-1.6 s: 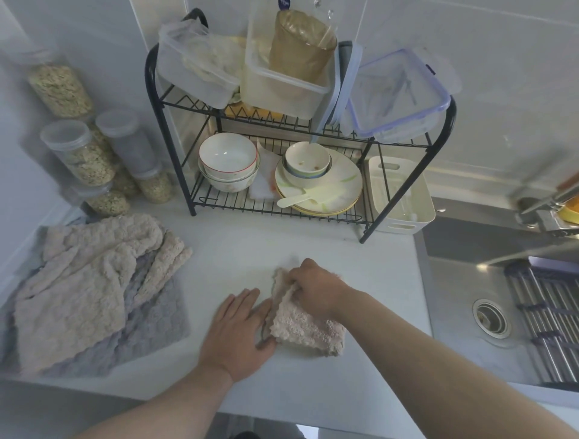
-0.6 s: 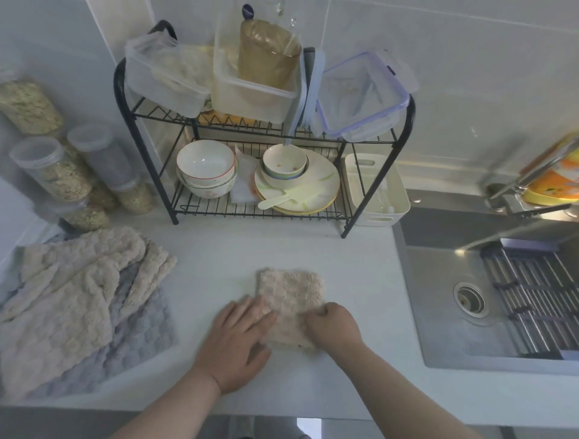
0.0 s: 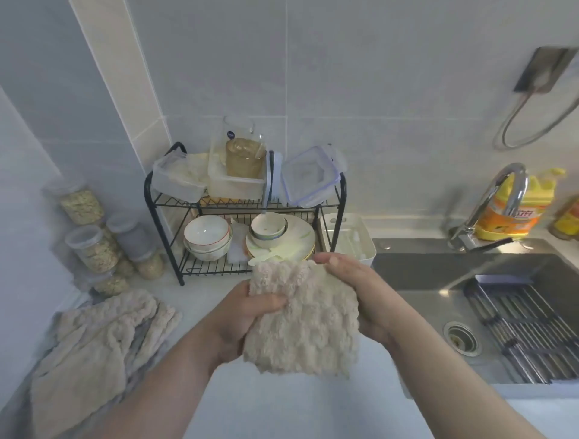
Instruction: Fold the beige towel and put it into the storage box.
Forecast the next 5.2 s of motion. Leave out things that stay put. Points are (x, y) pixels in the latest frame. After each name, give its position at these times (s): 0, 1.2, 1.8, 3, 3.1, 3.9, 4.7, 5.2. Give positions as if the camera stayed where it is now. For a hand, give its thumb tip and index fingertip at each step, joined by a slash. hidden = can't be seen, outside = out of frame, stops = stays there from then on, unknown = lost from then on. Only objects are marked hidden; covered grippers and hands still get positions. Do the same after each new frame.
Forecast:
beige textured towel: (301, 317) (277, 288) (302, 280) hidden hidden hidden outside outside
left hand: (288, 304)/(301, 290) (258, 305)/(252, 263) (255, 301)/(270, 251) unknown
right hand: (319, 267)/(308, 265) (306, 291)/(311, 277) (316, 320)/(332, 282) unknown

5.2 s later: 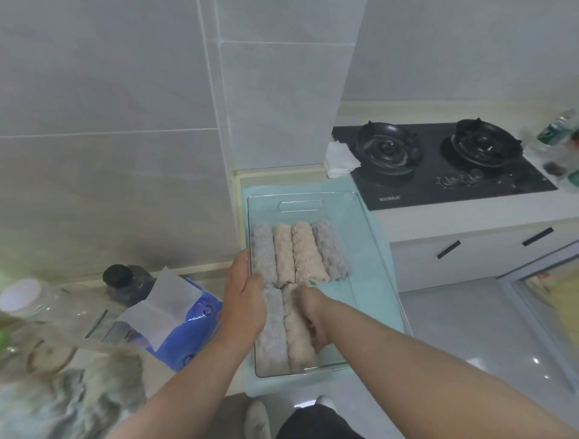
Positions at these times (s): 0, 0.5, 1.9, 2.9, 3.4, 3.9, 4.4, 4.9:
beige textured towel: (298, 329) (298, 334) (485, 410) hidden hidden hidden hidden hidden
left hand: (261, 275)/(266, 247) (258, 275)/(254, 246) outside unknown
right hand: (295, 294)/(281, 315) (292, 282)/(290, 301) (457, 280)/(467, 311) unknown

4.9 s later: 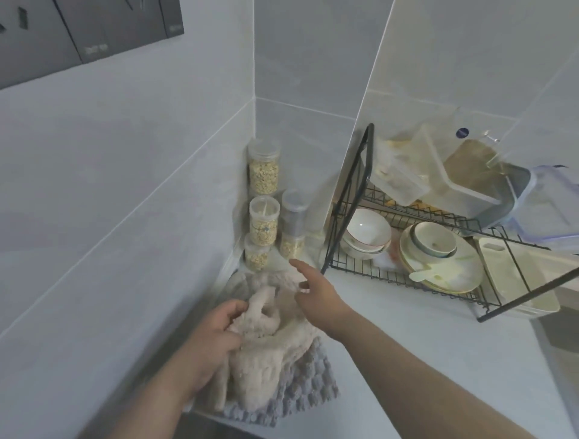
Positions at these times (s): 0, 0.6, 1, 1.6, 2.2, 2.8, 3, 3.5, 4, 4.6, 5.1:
beige textured towel: (262, 344) (357, 345) (453, 350) (410, 401) (406, 377) (420, 379) (423, 404) (420, 407) (429, 415) (464, 391) (423, 375)
left hand: (243, 350)/(261, 324) (326, 310)/(326, 307) (416, 358)/(422, 352) (382, 375)/(378, 356) (380, 308)/(375, 294) (386, 319)/(386, 310) (377, 362)/(382, 354) (359, 411)/(368, 415) (414, 418)/(398, 389) (423, 403)/(402, 350) (414, 404)/(395, 359)
right hand: (301, 294)/(285, 262) (444, 311)/(451, 317) (553, 400)/(555, 400) (476, 364)/(477, 371) (469, 335)/(475, 343) (502, 350)/(492, 343) (508, 414)/(499, 409) outside outside/(499, 431) (541, 391)/(533, 372) (427, 374)/(428, 362)

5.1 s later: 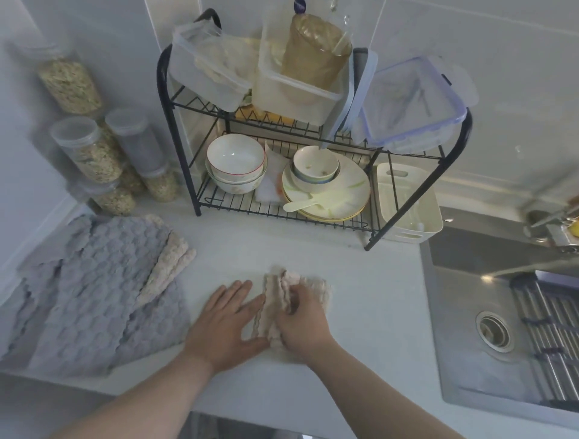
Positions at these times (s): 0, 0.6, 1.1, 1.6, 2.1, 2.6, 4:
beige textured towel: (285, 308) (292, 318) (292, 315) (221, 271) (210, 238) (224, 263) hidden
left hand: (268, 337)/(262, 295) (243, 325)/(255, 294) (243, 329)/(254, 314) (186, 268)/(217, 245) (162, 240)/(180, 212) (198, 242)/(207, 232) unknown
right hand: (280, 306)/(285, 294) (321, 309)/(332, 317) (312, 312)/(311, 304) (262, 234)/(247, 224) (253, 268)/(236, 238) (276, 235)/(268, 259) unknown

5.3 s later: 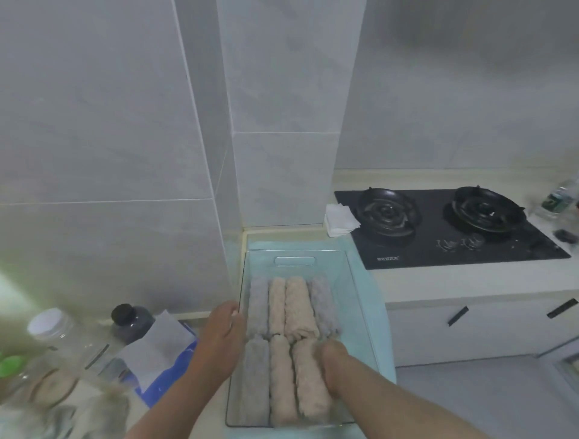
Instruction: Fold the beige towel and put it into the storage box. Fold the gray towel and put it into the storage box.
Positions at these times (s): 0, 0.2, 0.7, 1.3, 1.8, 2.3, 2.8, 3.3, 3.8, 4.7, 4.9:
beige textured towel: (310, 378) (306, 379) (297, 377) (310, 379) (323, 380) (323, 380) hidden hidden hidden hidden hidden
left hand: (237, 314)/(242, 319) (243, 312)/(242, 298) (245, 309)/(243, 296) (242, 309)/(241, 299) (221, 284)/(247, 286) unknown
right hand: (321, 342)/(314, 347) (312, 352)/(311, 353) (297, 346)/(288, 372) unknown

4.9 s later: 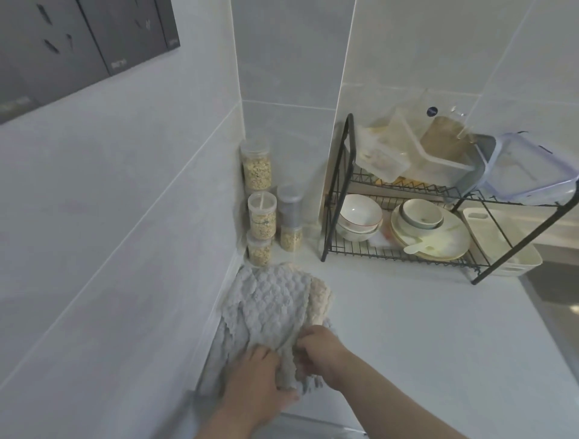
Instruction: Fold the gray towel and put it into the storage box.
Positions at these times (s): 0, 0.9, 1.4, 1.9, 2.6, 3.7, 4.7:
gray textured towel: (273, 321) (307, 285) (456, 280) (428, 354) (415, 354) (427, 372) (436, 387)
left hand: (295, 389)/(281, 370) (308, 240)/(304, 237) (423, 268)/(421, 273) (401, 398)/(390, 392) (375, 278)/(377, 273) (378, 389)/(390, 390) (441, 383)/(417, 379)
right hand: (306, 353)/(296, 348) (419, 252)/(413, 252) outside (525, 433)/(513, 423) (479, 312)/(467, 291) (524, 431)/(509, 416) (523, 388)/(536, 408)

